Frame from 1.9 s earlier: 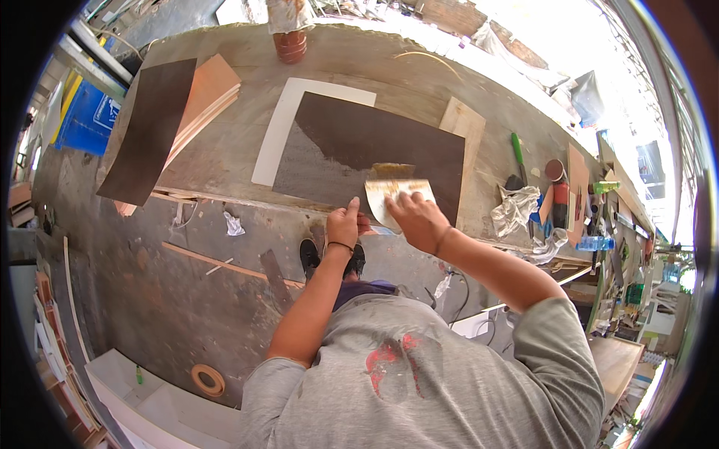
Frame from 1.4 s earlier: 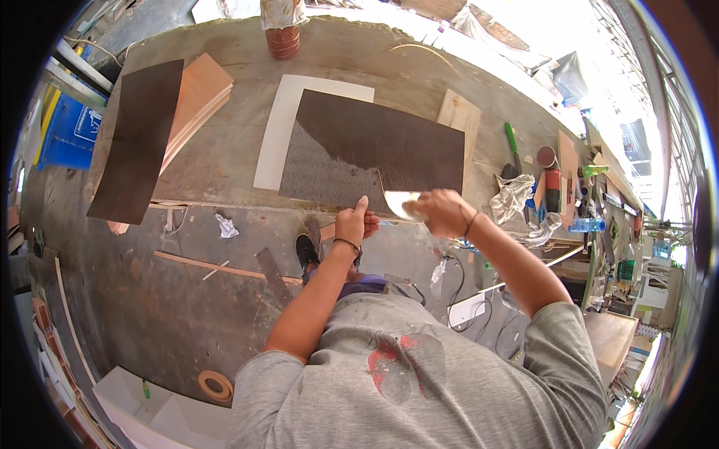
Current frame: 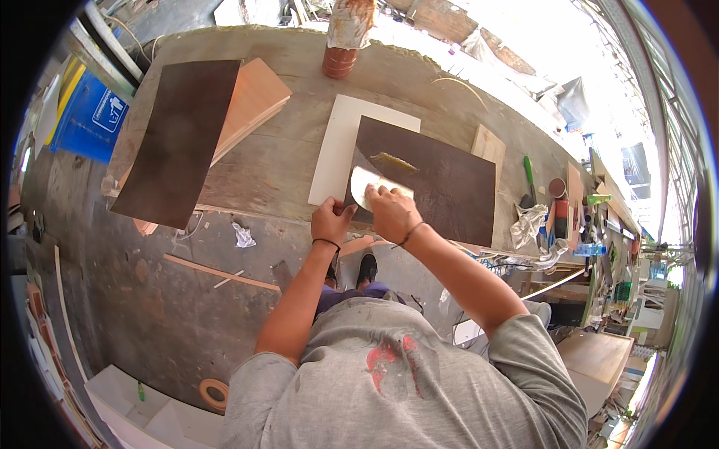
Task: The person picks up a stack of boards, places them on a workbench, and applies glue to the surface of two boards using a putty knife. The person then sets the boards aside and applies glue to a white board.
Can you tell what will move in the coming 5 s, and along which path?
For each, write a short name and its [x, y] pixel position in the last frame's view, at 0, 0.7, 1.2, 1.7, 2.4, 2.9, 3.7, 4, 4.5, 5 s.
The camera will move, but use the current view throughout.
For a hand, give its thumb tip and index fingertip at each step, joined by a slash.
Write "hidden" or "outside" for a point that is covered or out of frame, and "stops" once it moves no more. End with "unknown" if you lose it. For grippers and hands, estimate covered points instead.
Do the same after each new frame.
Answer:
glue-stained putty scraper: [373, 186] [342, 147] [340, 172] [331, 194] [385, 196] [379, 193] [313, 230] [387, 167] [465, 182] [430, 209]
left hand: [355, 206]/[342, 209] [356, 206]/[344, 210] [355, 208]/[342, 215] [343, 214]/[344, 219] [345, 214]/[344, 219] [344, 213]/[342, 219] [286, 202]/[298, 205] [319, 203]/[324, 203] [348, 223]/[343, 204] [344, 231]/[339, 202]
right hand: [385, 203]/[383, 186] [360, 165]/[355, 155] [359, 190]/[354, 178] [357, 209]/[349, 193] [401, 222]/[397, 215] [387, 221]/[382, 199] [337, 249]/[334, 237] [395, 203]/[391, 185] [458, 192]/[459, 184] [445, 235]/[426, 224]

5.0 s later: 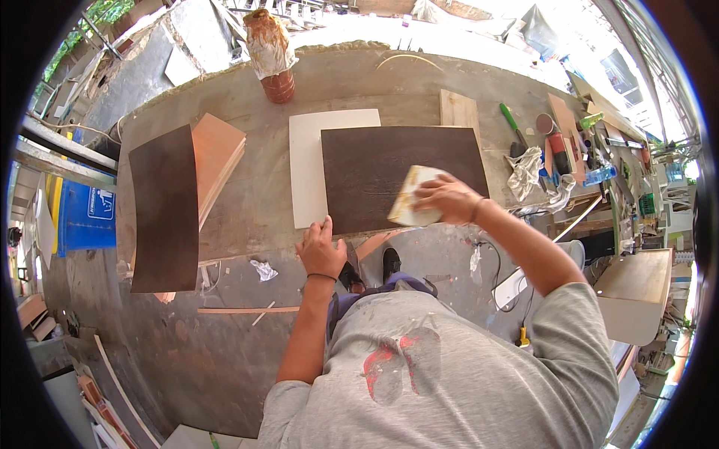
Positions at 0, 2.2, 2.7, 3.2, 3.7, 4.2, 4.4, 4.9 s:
glue-stained putty scraper: [413, 195] [445, 238] [516, 232] [481, 241] [488, 217] [479, 181] [472, 183] [408, 209]
dark brown laminate sheet: [402, 177] [416, 183] [419, 186] [412, 186] [403, 182] [358, 198] [234, 203] [92, 257]
left hand: [339, 242]/[326, 218] [341, 238]/[335, 230] [334, 189]/[317, 183] [344, 199]/[325, 198] [341, 196]/[329, 200] [286, 300]/[292, 267] [201, 354]/[193, 321] [93, 319]/[89, 305]
right hand: [437, 216]/[415, 211] [461, 250]/[445, 238] [525, 241]/[521, 227] [495, 248]/[491, 235] [508, 212]/[497, 202] [501, 181]/[486, 169] [495, 183]/[481, 171] [436, 212]/[426, 193]

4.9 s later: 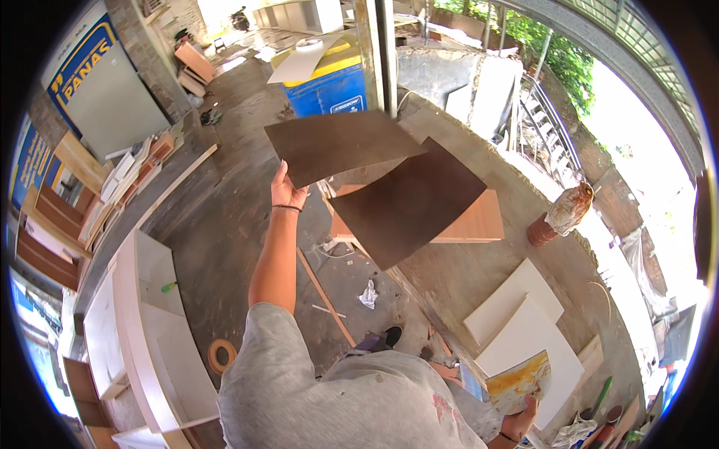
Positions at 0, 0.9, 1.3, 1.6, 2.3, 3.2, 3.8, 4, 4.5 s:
glue-stained putty scraper: [519, 382] [506, 385] [504, 386] [503, 391] outside [589, 385] [609, 389] [611, 395] [597, 414]
dark brown laminate sheet: [340, 144] [363, 157] [357, 160] [364, 156] hidden hidden hidden hidden hidden
white laminated board: [528, 346] [528, 346] [528, 346] [528, 346] [528, 346] [526, 361] [551, 357] [563, 355] [550, 370]
white laminated board: hidden hidden hidden hidden hidden [553, 330] [581, 324] [589, 329] [557, 365]
left hand: [282, 162]/[293, 154] [307, 169]/[318, 165] [303, 174]/[321, 175] [294, 188]/[313, 192] [411, 332]/[403, 340] [513, 318]/[493, 299] [539, 304]/[529, 295] [549, 298]/[539, 283] [510, 315]/[510, 296]
right hand: [530, 399]/[535, 384] [515, 402]/[524, 388] [512, 404]/[522, 389] [512, 407]/[520, 394] outside [586, 394]/[583, 382] [599, 402]/[601, 385] [597, 411]/[604, 395] [583, 428]/[590, 412]

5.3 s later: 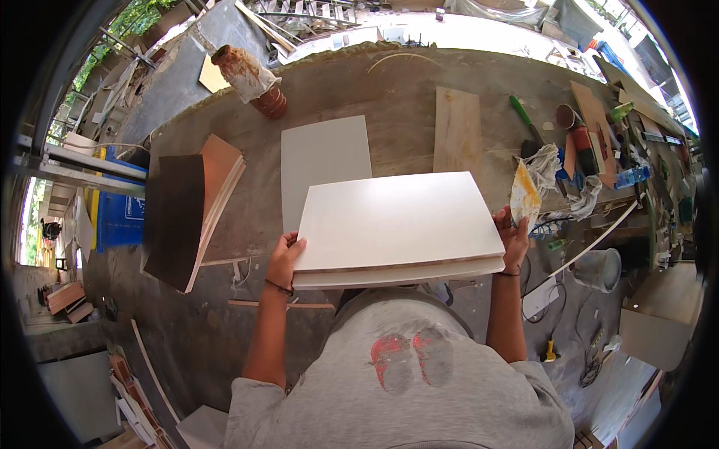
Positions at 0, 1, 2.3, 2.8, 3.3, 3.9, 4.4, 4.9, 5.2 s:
glue-stained putty scraper: [525, 196] [524, 169] [547, 144] [548, 152] [549, 162] [549, 169] stops
white laminated board: [399, 276] [398, 244] [392, 183] [391, 185] [387, 194] [394, 198] [391, 199] [393, 207] [392, 209]
white laminated board: [398, 222] [397, 206] [391, 148] [393, 160] [394, 171] [392, 147] [384, 126] [384, 133] [382, 135]
left hand: [303, 239]/[302, 234] [289, 232]/[304, 214] [277, 132]/[292, 159] [274, 144]/[291, 164] [271, 146]/[281, 156] [272, 111]/[287, 141] [302, 114]/[301, 129] [313, 121]/[308, 136] [315, 130]/[310, 139]
right hand: [526, 218]/[505, 208] [527, 187]/[511, 177] [545, 159]/[530, 143] [544, 166]/[530, 152] [545, 174]/[527, 166] [546, 182]/[521, 175] [551, 182]/[527, 175] [554, 183]/[536, 176] [556, 183]/[539, 174]

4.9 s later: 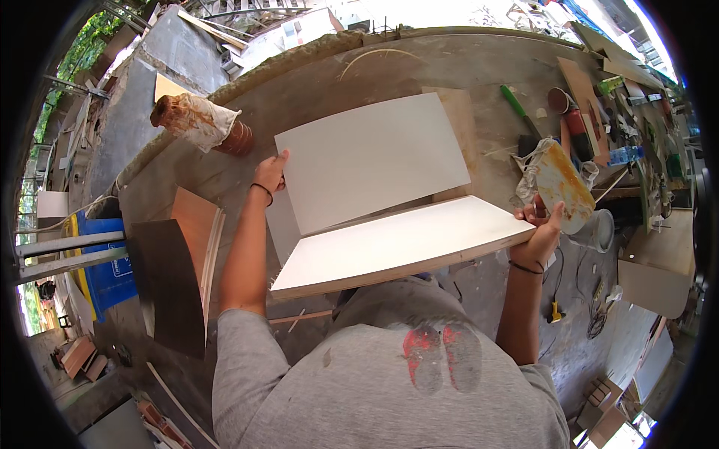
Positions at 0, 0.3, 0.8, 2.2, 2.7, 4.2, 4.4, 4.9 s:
glue-stained putty scraper: [559, 185] [564, 185] [563, 201] [590, 191] [582, 191] [533, 149] [532, 151] [519, 154]
white laminated board: [399, 246] [399, 246] [396, 262] [427, 226] [424, 230] [385, 214] [381, 217] [379, 219]
white laminated board: [374, 161] [374, 162] [369, 130] stops
left hand: [287, 150]/[285, 168] [292, 159]/[287, 170] [290, 242]/[297, 244] [267, 252]/[255, 221] [266, 249]/[262, 222] [268, 197]/[289, 205] [279, 199]/[295, 206] [307, 212]/[295, 207]
right hand: [564, 204]/[545, 195] [566, 203]/[548, 192] [566, 223]/[547, 214] [588, 228]/[575, 218] [583, 222]/[566, 219] [542, 166]/[528, 156] [539, 168]/[525, 159] [527, 167]/[516, 160]

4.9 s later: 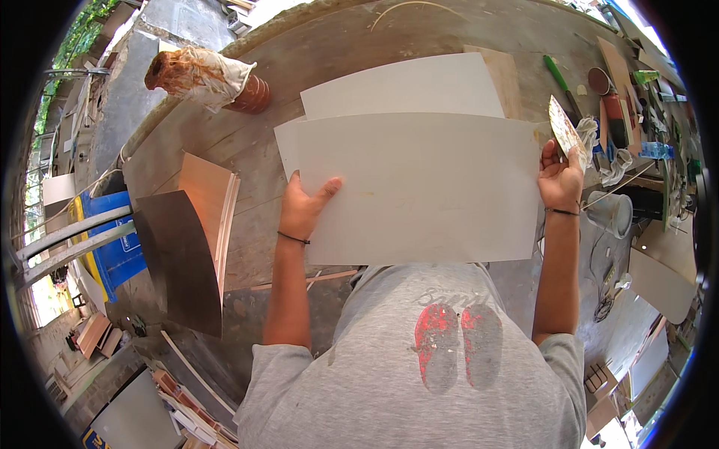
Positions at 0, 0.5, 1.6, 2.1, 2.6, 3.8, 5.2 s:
glue-stained putty scraper: [565, 131] [562, 131] [583, 123] [574, 119] [578, 124] [595, 128] [556, 144]
white laminated board: [418, 187] [420, 188] [433, 175] [429, 178] [421, 177] [413, 210] [425, 189]
left hand: [338, 178]/[322, 170] [342, 184]/[322, 171] [324, 172]/[313, 163] [319, 149]/[315, 153] [322, 142]/[319, 148] [245, 224]/[227, 162] [326, 180]/[312, 165]
right hand: [572, 147]/[560, 137] [568, 144]/[557, 135] [590, 145]/[575, 131] [581, 136]/[570, 122] [584, 142]/[571, 131] [602, 165]/[587, 159] [556, 169]/[540, 159]

